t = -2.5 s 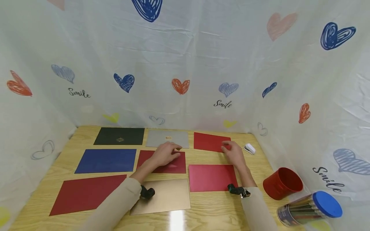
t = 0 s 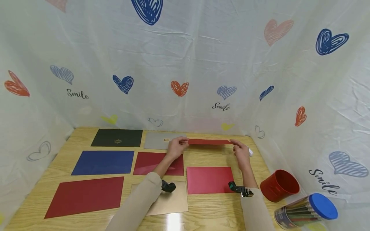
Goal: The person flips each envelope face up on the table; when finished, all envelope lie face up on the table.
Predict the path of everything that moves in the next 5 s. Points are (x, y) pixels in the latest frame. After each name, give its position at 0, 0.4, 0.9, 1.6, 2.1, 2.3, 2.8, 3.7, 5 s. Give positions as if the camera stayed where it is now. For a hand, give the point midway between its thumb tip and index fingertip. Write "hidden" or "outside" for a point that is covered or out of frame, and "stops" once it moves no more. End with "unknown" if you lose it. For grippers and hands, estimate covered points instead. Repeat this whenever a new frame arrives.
left hand: (187, 143) (189, 141) (189, 141) (188, 147) (188, 147) (188, 148) (188, 149) (186, 160) (186, 173)
right hand: (232, 144) (232, 140) (233, 140) (229, 148) (223, 149) (223, 149) (224, 149) (231, 152) (229, 171)

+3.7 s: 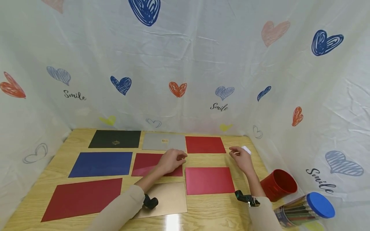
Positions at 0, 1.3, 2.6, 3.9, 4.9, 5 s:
shiny red envelope: (209, 181) (209, 178) (207, 162) stops
left hand: (185, 160) (184, 173) (185, 164) (187, 172) (143, 181) (139, 184)
right hand: (229, 152) (228, 171) (230, 166) (227, 171) (199, 181) (194, 186)

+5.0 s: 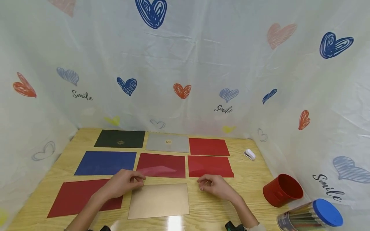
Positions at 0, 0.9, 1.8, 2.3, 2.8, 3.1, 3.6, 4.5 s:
gold envelope: (160, 200) (163, 201) (162, 196) (162, 196) (161, 194) (162, 192) (162, 185) (162, 191)
left hand: (142, 184) (134, 196) (133, 191) (134, 190) (132, 189) (132, 188) (131, 192) (134, 185)
right hand: (197, 188) (190, 193) (189, 191) (188, 189) (189, 187) stops

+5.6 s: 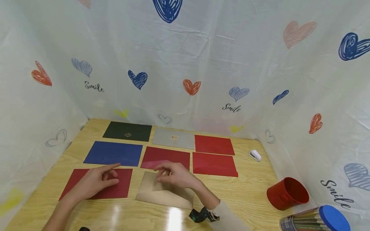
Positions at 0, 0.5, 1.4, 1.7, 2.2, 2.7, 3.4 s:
large dark red envelope: (97, 184) (97, 184) (96, 183) (95, 183) (95, 181) (93, 181) (97, 172)
left hand: (116, 174) (70, 175) (64, 172) (64, 174) (63, 172) (61, 169) (61, 174)
right hand: (154, 178) (128, 176) (127, 182) (127, 185) (125, 188) (122, 192) (126, 166)

